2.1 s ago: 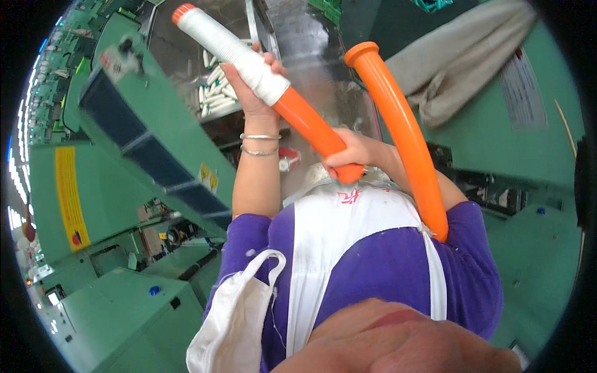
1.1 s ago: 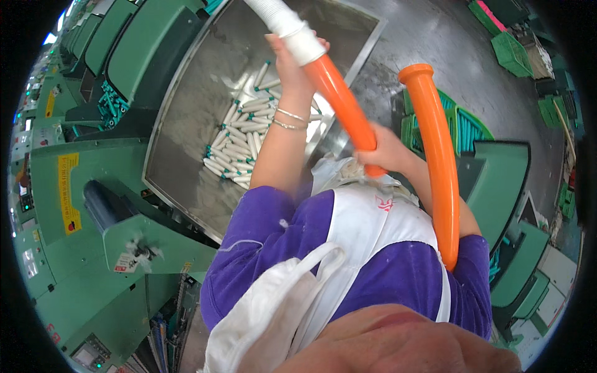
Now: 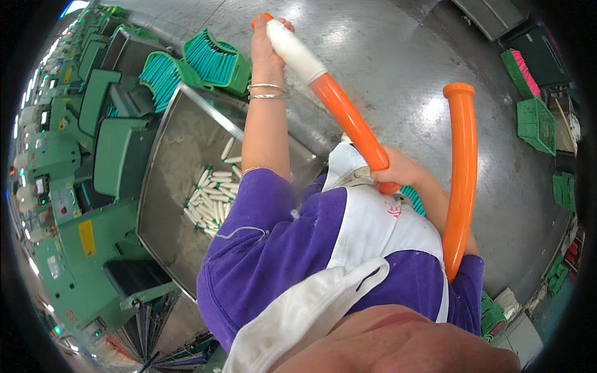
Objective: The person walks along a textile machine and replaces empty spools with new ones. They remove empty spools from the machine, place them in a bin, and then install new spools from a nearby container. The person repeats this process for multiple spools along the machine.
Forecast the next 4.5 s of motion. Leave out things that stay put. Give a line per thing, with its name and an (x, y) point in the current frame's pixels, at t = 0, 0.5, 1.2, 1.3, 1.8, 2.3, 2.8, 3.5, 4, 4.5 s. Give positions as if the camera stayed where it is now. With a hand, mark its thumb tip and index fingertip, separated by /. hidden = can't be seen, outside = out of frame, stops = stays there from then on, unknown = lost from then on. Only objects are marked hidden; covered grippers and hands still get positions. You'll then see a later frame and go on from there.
orange plastic bobbin tube: (331, 95) (367, 9) outside outside outside outside outside outside hidden hidden
orange plastic bobbin tube: (464, 177) (480, 78) outside outside outside outside outside outside outside hidden
white cotton roving remnant: (296, 51) outside outside outside outside outside outside outside outside hidden
left hand: (248, 19)/(273, 21) outside outside outside outside outside outside outside outside outside
right hand: (375, 170)/(372, 157) (418, 71)/(414, 61) outside outside outside outside outside outside outside outside

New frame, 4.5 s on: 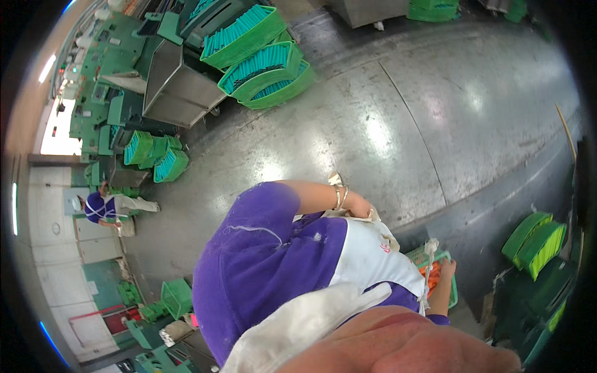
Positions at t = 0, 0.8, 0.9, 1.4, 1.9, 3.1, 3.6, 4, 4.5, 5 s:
pair of teal plastic tubes: hidden hidden hidden hidden hidden outside (503, 11) (515, 7) outside hidden
left hand: (366, 221)/(365, 219) (245, 4)/(246, 8) outside outside outside/(223, 7) outside outside outside unknown
right hand: (445, 258)/(452, 259) (418, 79)/(418, 82) (404, 40)/(405, 42) (382, 26)/(386, 30) (354, 3)/(356, 5) outside (504, 3)/(505, 6) unknown

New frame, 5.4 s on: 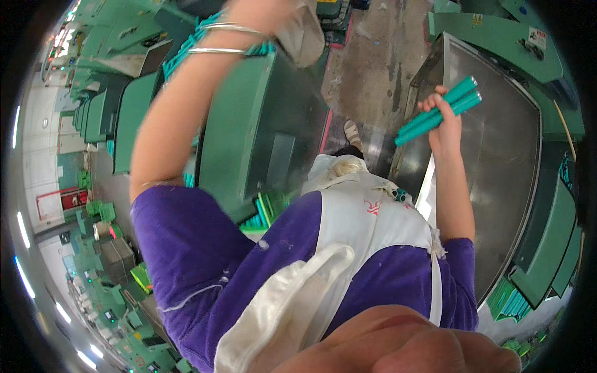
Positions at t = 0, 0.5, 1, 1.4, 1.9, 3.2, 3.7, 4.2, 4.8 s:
pair of teal plastic tubes: (438, 112) (439, 43) outside outside outside hidden hidden hidden hidden
left hand: (298, 22)/(299, 13) (222, 69)/(222, 65) (253, 28)/(246, 31) outside outside outside unknown
right hand: (435, 97)/(435, 90) (435, 35)/(436, 35) outside outside outside unknown

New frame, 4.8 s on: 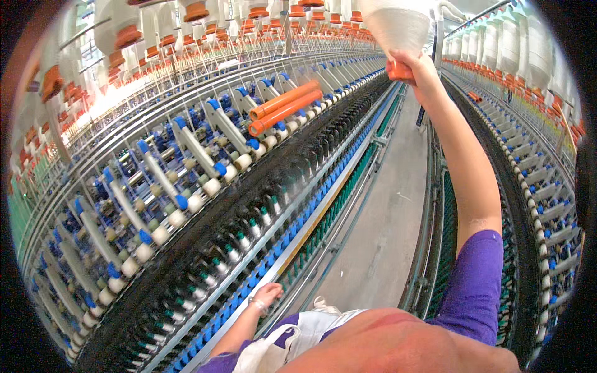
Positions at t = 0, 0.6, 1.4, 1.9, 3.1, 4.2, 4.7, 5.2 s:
full white roving bobbin with orange core: (397, 23) (337, 6) (390, 11) hidden hidden hidden hidden hidden
left hand: (282, 289)/(283, 289) (312, 230)/(311, 228) (303, 124)/(301, 108) (285, 113)/(275, 97) (391, 120)/(390, 120) (410, 109)/(410, 111) (409, 95)/(407, 97) (391, 56)/(390, 56)
right hand: (393, 48)/(390, 50) outside (384, 24)/(386, 22) (365, 6)/(363, 8) (419, 152)/(419, 157) (415, 109)/(414, 111) (409, 94)/(408, 95) (409, 86)/(408, 86)

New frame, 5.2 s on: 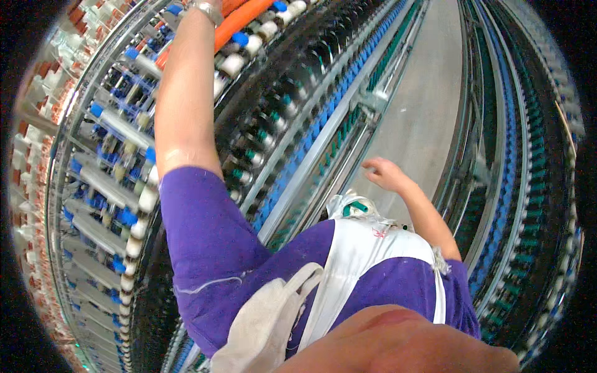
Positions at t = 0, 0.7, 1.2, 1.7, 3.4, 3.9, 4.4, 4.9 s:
left hand: outside outside (247, 3)/outside (133, 70)/(111, 64) (145, 92)/(130, 86) (148, 84)/(131, 75) (302, 108)/(300, 107) (338, 123)/(339, 125)
right hand: (369, 175)/(366, 166) (406, 84)/(403, 84) outside outside outside/(277, 2) (277, 1)/(272, 5) (339, 11)/(329, 12) (379, 71)/(369, 72)

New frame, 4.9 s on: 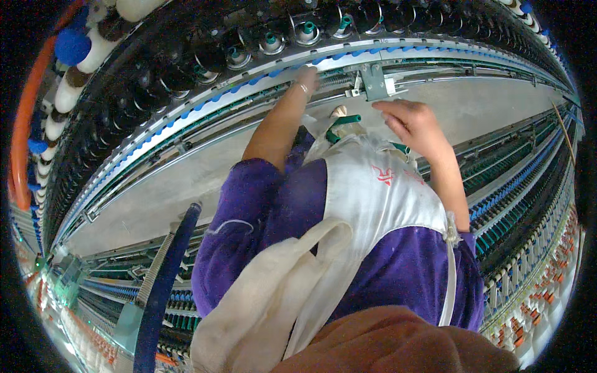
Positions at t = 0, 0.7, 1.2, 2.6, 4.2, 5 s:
small white yarn bobbin on teal tube: hidden hidden hidden (372, 113) (328, 109) (205, 133)
left hand: (315, 69)/(315, 69) (339, 65)/(341, 62) (343, 4)/(343, 8) (376, 46)/(377, 41) (354, 97)/(344, 90) (215, 129)/(218, 131)
right hand: (390, 117)/(378, 105) (405, 113)/(396, 102) (388, 122)/(379, 110) (386, 93)/(382, 61) unknown

